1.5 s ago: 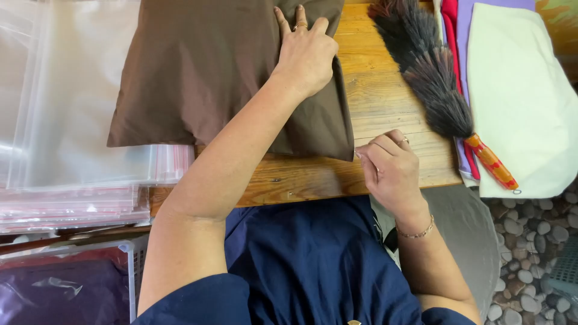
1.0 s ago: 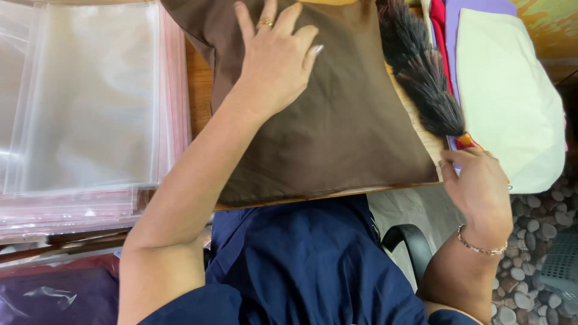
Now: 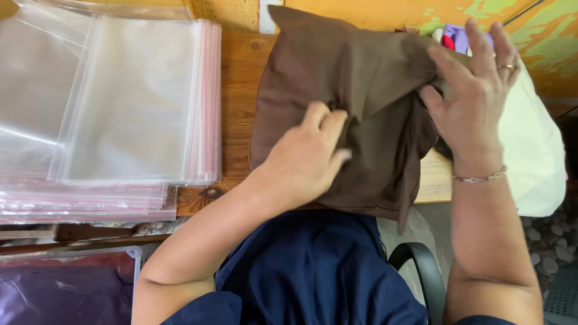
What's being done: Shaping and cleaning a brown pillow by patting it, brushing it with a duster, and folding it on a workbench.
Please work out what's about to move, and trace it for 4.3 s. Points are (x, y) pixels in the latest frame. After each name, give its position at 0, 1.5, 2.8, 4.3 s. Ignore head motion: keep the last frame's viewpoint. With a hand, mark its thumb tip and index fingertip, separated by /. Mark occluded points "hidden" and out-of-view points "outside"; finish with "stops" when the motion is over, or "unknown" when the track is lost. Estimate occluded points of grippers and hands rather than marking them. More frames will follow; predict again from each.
brown pillow: (348, 117) (328, 142) (337, 142) (328, 113)
left hand: (346, 155)/(343, 120) (327, 119)/(324, 94) (321, 93)/(303, 95) (347, 84)/(333, 60)
right hand: (425, 91)/(432, 55) (348, 126)/(347, 113) (362, 88)/(360, 72) (393, 111)/(393, 92)

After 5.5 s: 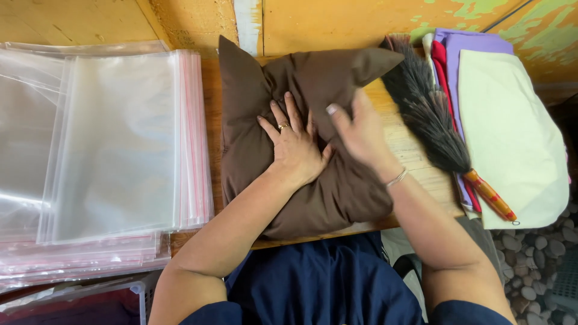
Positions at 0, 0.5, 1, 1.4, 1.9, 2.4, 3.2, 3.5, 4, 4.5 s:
brown pillow: (305, 144) (305, 142) (312, 147) (321, 137) (332, 149) (315, 159) (335, 148) (332, 143) (329, 141) (316, 131)
left hand: (332, 148)/(310, 109) (311, 126)/(296, 92) (293, 98)/(271, 70) (301, 121)/(292, 86) (319, 141)/(289, 79) (304, 145)/(302, 111) (317, 127)/(293, 93) (342, 141)/(317, 92) (339, 153)/(325, 109) (339, 164)/(342, 126)
right hand: (331, 106)/(341, 89) (356, 115)/(353, 107) (371, 136)/(374, 107) (319, 137)/(324, 106) (386, 103)/(393, 77) (303, 144)/(311, 137) (382, 90)/(388, 81) (416, 115)/(425, 144) (369, 148)/(370, 136) (364, 164)/(381, 141)

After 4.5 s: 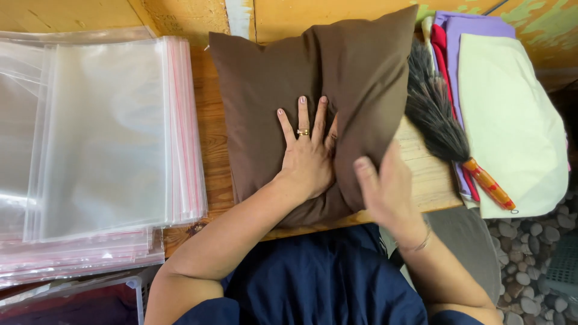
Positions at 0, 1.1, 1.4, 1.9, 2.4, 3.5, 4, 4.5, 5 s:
brown pillow: (312, 122) (309, 125) (304, 128) (315, 136) (308, 151) (318, 150) (353, 118) (334, 149) (331, 154)
left hand: (336, 155)/(339, 116) (357, 125)/(334, 80) (354, 131)/(332, 96) (351, 143)/(336, 103) (325, 121)/(296, 76) (311, 96)/(280, 47) (248, 76)/(244, 91) (325, 116)/(311, 87) (333, 99)/(308, 66)
right hand: (362, 155)/(379, 131) (349, 66)/(359, 46) (345, 77)/(354, 74) (379, 85)/(385, 77) (324, 85)/(329, 68) (402, 157)/(420, 129) (481, 81)/(464, 71) (340, 130)/(359, 96) (380, 84)/(401, 77)

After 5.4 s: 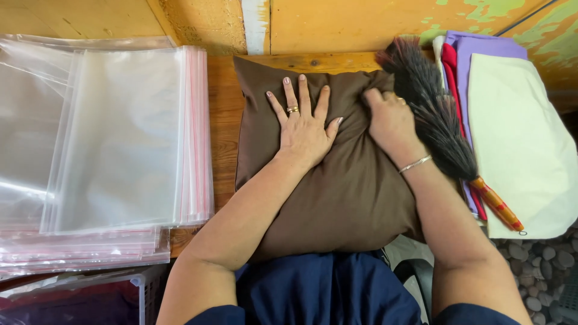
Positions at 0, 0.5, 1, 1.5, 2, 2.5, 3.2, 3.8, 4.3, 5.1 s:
brown pillow: (325, 162) (329, 163) (318, 164) (321, 167) (333, 171) (337, 153) (334, 147) (343, 138) (331, 162) (316, 158)
left hand: (338, 122)/(325, 87) (350, 124)/(337, 82) (339, 138)/(328, 100) (346, 145)/(327, 102) (331, 124)/(294, 82) (304, 85)/(280, 46) (307, 105)/(285, 55) (288, 98)/(270, 111) (364, 128)/(349, 87) (344, 142)/(335, 113)
right hand: (379, 109)/(370, 100) (385, 106)/(396, 93) (327, 135)/(332, 125) (346, 127)/(352, 124) (331, 115)/(358, 90) (403, 86)/(414, 82) (416, 76)/(426, 62) (440, 131)/(426, 121) (390, 88)/(405, 87) (347, 93)/(354, 89)

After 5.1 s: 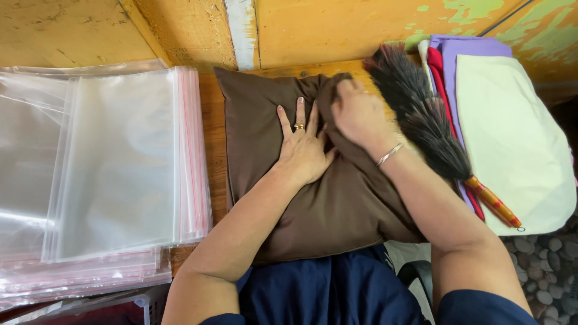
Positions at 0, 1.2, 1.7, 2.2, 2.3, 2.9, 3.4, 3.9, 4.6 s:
brown pillow: (312, 167) (324, 162) (341, 159) (344, 181) (343, 181) (318, 179) (307, 181) (309, 176) (320, 173)
left hand: (338, 151)/(327, 123) (339, 142)/(313, 101) (330, 135)/(306, 123) (322, 135)/(290, 126) (343, 143)/(323, 102) (334, 118)/(304, 76) (331, 152)/(318, 115) (327, 145)/(317, 113) (339, 131)/(320, 104)
right hand: (338, 102)/(344, 98) (389, 123)/(406, 108) (400, 137)/(394, 122) (410, 137)/(441, 141) (399, 145)/(429, 135) (394, 75)/(396, 96) (309, 142)/(300, 128) (310, 150)/(312, 140) (380, 92)/(398, 65)

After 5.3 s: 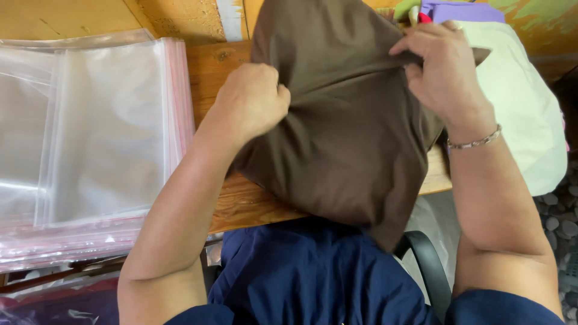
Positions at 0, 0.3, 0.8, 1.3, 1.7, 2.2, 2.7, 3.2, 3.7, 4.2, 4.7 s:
brown pillow: (339, 113) (319, 138) (305, 147) (309, 150) (325, 137) (323, 101) (274, 114) (287, 118) (306, 120) (306, 138) (307, 144)
left hand: (276, 88)/(264, 99) (305, 81)/(276, 63) (328, 113)/(310, 82) (311, 108)/(301, 92) (325, 91)/(304, 68) (262, 58)/(248, 48) (321, 118)/(296, 77) (328, 101)/(299, 75) (287, 85)/(270, 75) (325, 104)/(300, 83) (347, 117)/(342, 107)
right hand: (413, 68)/(393, 53) (387, 43)/(406, 51) (282, 105)/(290, 102) (282, 102)/(290, 103) (372, 54)/(384, 50) (419, 88)/(423, 63) (335, 81)/(356, 58) (386, 75)/(407, 62) (357, 133)/(389, 91) (379, 134)/(398, 134) (361, 148)/(371, 145)

